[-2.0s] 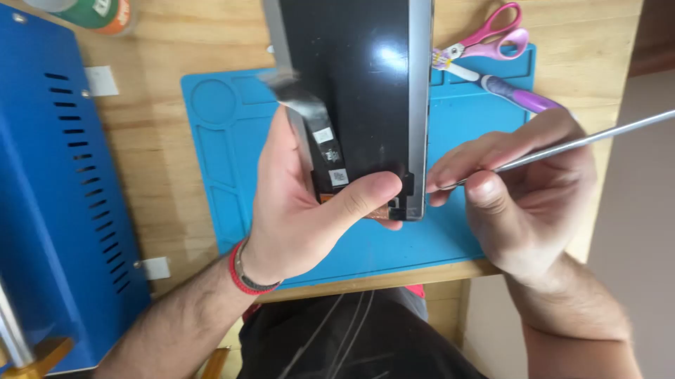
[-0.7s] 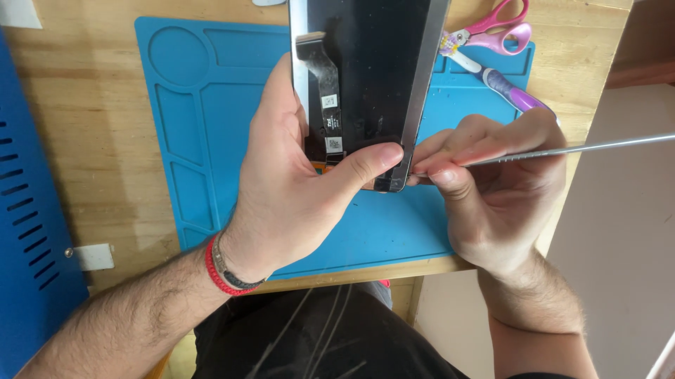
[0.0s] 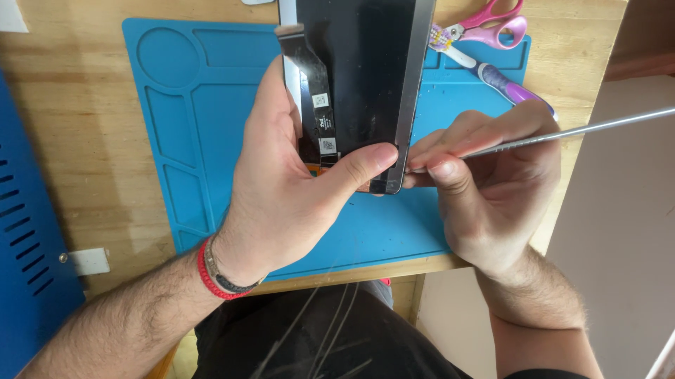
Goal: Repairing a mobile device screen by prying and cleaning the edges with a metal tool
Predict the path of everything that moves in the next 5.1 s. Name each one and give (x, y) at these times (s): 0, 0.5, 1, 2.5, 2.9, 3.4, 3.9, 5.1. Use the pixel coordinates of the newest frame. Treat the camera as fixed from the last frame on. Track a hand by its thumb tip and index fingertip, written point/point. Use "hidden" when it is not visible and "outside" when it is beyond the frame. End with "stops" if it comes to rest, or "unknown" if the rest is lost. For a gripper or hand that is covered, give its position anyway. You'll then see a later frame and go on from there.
phone screen assembly with flex cable: (356, 68) (357, 70) (364, 73) (370, 66) (355, 51) (351, 54) (358, 55) (358, 62)
metal scalpel: (546, 138) (543, 144) (543, 141) (574, 150) (613, 126) (555, 129) (561, 147) (549, 151)
left hand: (395, 150)/(343, 85) (397, 150)/(349, 74) (400, 156)/(351, 75) (402, 161)/(353, 86) (423, 184)/(334, 39) (417, 179)/(391, 150) (415, 174)/(343, 51) (406, 167)/(351, 73)
right hand: (438, 162)/(466, 146) (438, 162)/(472, 147) (444, 160)/(475, 144) (611, 125)/(506, 172) (609, 132)/(579, 119) (495, 154)/(493, 136) (468, 166)/(485, 150) (451, 159)/(477, 150)

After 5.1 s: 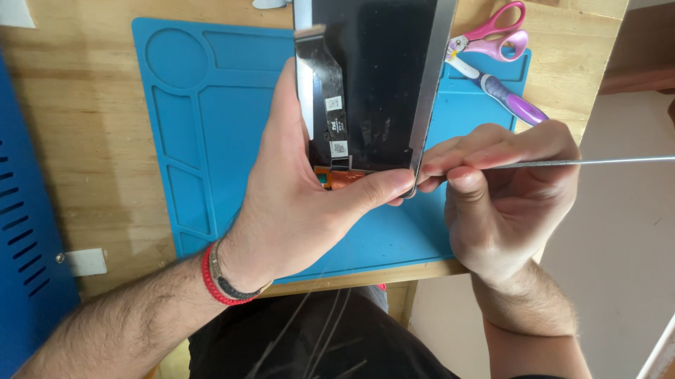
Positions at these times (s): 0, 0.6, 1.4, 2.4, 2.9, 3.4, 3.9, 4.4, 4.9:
metal scalpel: (554, 163) (551, 160) (550, 150) (539, 154) (541, 153) (549, 153) (549, 155) (540, 158) (535, 152)
left hand: (414, 175)/(362, 81) (411, 175)/(367, 72) (411, 176)/(370, 80) (402, 174)/(353, 63) (404, 171)/(359, 71) (409, 178)/(366, 78) (411, 183)/(373, 97) (403, 173)/(356, 67) (403, 171)/(352, 67)
right hand: (458, 168)/(483, 160) (450, 170)/(470, 163) (447, 174)/(468, 161) (431, 180)/(454, 170) (437, 174)/(457, 165) (449, 161)/(471, 156) (451, 168)/(471, 159) (439, 180)/(460, 166) (434, 180)/(453, 167)

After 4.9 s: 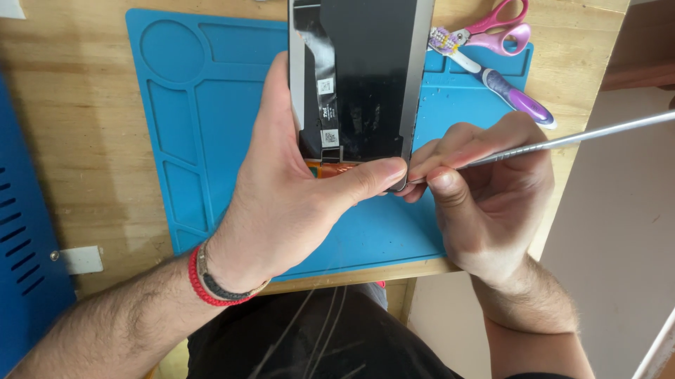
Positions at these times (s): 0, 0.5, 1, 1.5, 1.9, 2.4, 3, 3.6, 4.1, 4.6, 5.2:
phone screen assembly with flex cable: (359, 63) (354, 68) (365, 73) (367, 37) (256, 3) (317, 67) (343, 300) (323, 263) (354, 266) stops
metal scalpel: (540, 146) (536, 133) (536, 139) (587, 141) (627, 102) (593, 105) (443, 160) (453, 138) (429, 140) (444, 142) (449, 153)
left hand: (404, 166)/(352, 59) (407, 164)/(345, 76) (412, 172)/(356, 69) (414, 146)/(355, 53) (428, 142)/(421, 141) (475, 198)/(458, 169) (390, 254)/(400, 206) (367, 238)/(339, 243) (370, 249)/(330, 259) (368, 251)/(339, 263) (364, 247)/(346, 267)
right hand: (436, 176)/(456, 162) (435, 169)/(451, 159) (429, 170)/(454, 160) (472, 147)/(491, 137) (509, 126)/(500, 112) (498, 166)/(489, 152) (392, 232)/(400, 234) (384, 206)/(389, 190) (375, 206)/(376, 204) (380, 212)/(380, 206) (378, 214)/(379, 213)

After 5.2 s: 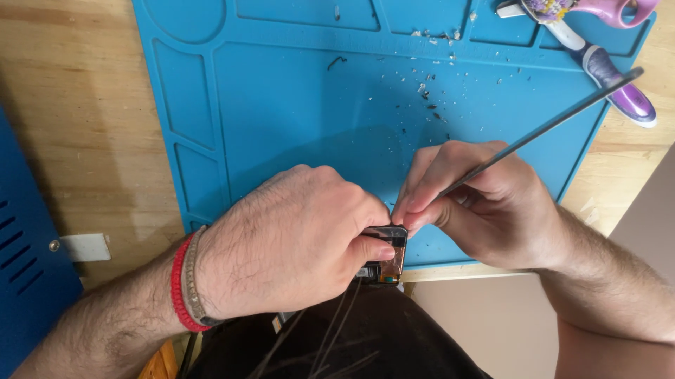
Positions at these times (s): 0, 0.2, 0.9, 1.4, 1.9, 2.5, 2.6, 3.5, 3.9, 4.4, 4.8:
phone screen assembly with flex cable: (380, 267) (381, 269) (380, 267) (381, 268) (377, 270) (376, 269) (376, 269) (375, 264) (364, 271) (348, 270) (353, 268)
metal scalpel: (515, 146) (508, 143) (512, 144) (492, 140) (478, 144) (472, 149) (478, 153) (557, 159) (582, 219) (548, 339) (499, 299)
left hand: (391, 243)/(368, 261) (393, 243)/(364, 261) (391, 247)/(372, 263) (392, 250)/(365, 257) (386, 250)/(363, 258) (384, 250)/(338, 258) (384, 247)/(343, 259) (410, 239)/(365, 255) (422, 236)/(363, 250) (413, 226)/(384, 247) (406, 226)/(365, 249)
right hand: (414, 211)/(416, 210) (409, 211)/(412, 212) (411, 209)/(414, 210) (406, 209)/(407, 209) (400, 209)/(402, 215) (408, 206)/(404, 220) (406, 205)/(405, 220) (452, 208)/(459, 189) (492, 216)/(478, 217) (480, 275)/(464, 256) (443, 262)/(447, 238)

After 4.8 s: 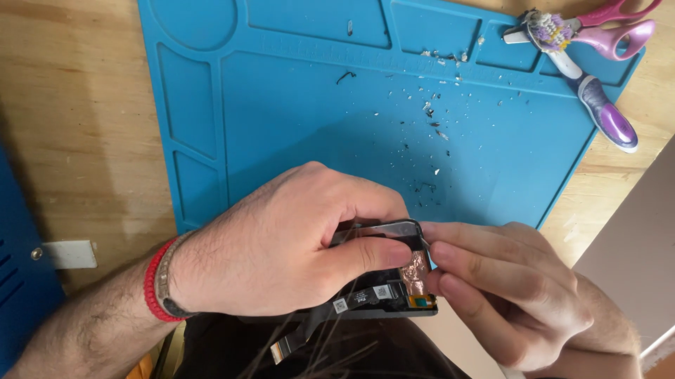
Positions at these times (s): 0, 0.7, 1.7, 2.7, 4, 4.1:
phone screen assembly with flex cable: (359, 290) (360, 291) (365, 309) stops
metal scalpel: (496, 323) (432, 266) (454, 296) (441, 286) stops
left hand: (412, 250)/(370, 271) (407, 257)/(341, 266) (410, 281)/(350, 294) (404, 268)/(363, 289) (408, 253)/(353, 285) (408, 253)/(353, 290)
right hand: (441, 280)/(448, 260) (437, 270)/(437, 270) (449, 306)/(471, 298) (448, 288)/(452, 295) (447, 291)/(460, 296) (460, 294)/(448, 279)

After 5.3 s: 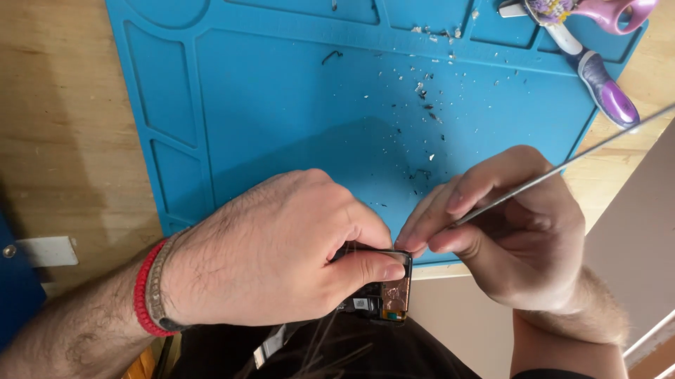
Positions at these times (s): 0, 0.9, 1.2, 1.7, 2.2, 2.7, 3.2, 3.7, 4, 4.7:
phone screen assembly with flex cable: (369, 295) (380, 283) (381, 288) (381, 288) (378, 288) (376, 288) (376, 287) (378, 282) (378, 278) (384, 263)
metal scalpel: (540, 179) (530, 166) (529, 175) (533, 182) (535, 183) (538, 188) (535, 179) (538, 186) (537, 184) (543, 171)
left hand: (405, 262)/(325, 268) (393, 254)/(337, 279) (396, 258)/(328, 277) (399, 257)/(327, 270) (395, 257)/(325, 266) (395, 258)/(324, 271) (393, 257)/(320, 270) (395, 252)/(321, 264) (397, 249)/(328, 275) (405, 230)/(338, 264)
right hand: (445, 238)/(468, 212) (435, 216)/(458, 202) (430, 230)/(454, 217) (438, 230)/(453, 218) (435, 232)/(452, 219) (437, 232)/(453, 218) (443, 226)/(460, 211) (440, 231)/(459, 217) (443, 221)/(465, 206) (453, 204)/(479, 187)

